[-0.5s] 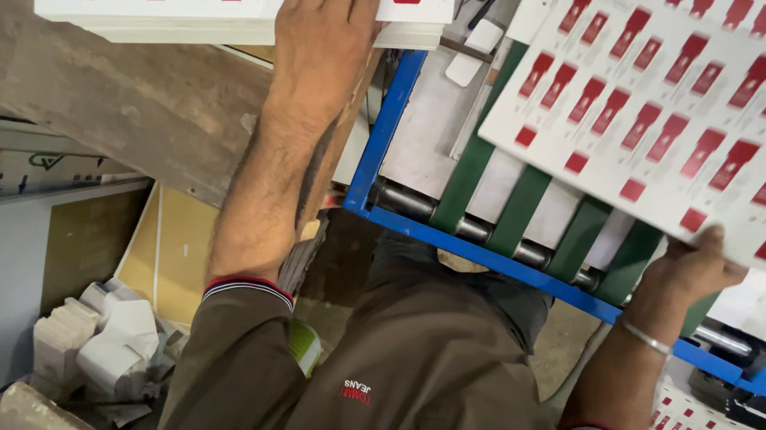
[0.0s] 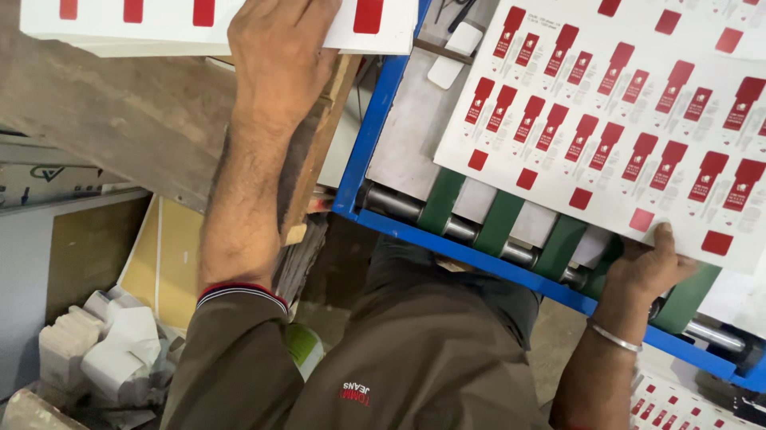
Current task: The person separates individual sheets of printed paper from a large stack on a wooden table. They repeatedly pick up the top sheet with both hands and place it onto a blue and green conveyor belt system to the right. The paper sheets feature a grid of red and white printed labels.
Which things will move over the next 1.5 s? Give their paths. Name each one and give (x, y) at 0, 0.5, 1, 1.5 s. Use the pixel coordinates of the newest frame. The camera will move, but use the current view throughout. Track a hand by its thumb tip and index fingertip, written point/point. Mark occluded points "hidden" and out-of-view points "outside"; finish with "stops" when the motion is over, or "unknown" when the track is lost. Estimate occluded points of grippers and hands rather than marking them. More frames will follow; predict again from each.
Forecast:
white sheet with red printed labels: (634, 122) (669, 33) stops
white sheet with red printed labels: (215, 17) (213, 2) outside outside
left hand: (325, 38)/outside (330, 30)/outside (303, 3)/outside (433, 91)/(421, 27)
right hand: (664, 224)/(688, 206) (663, 211)/(652, 201) (526, 155)/(522, 131) (567, 82)/(602, 49)

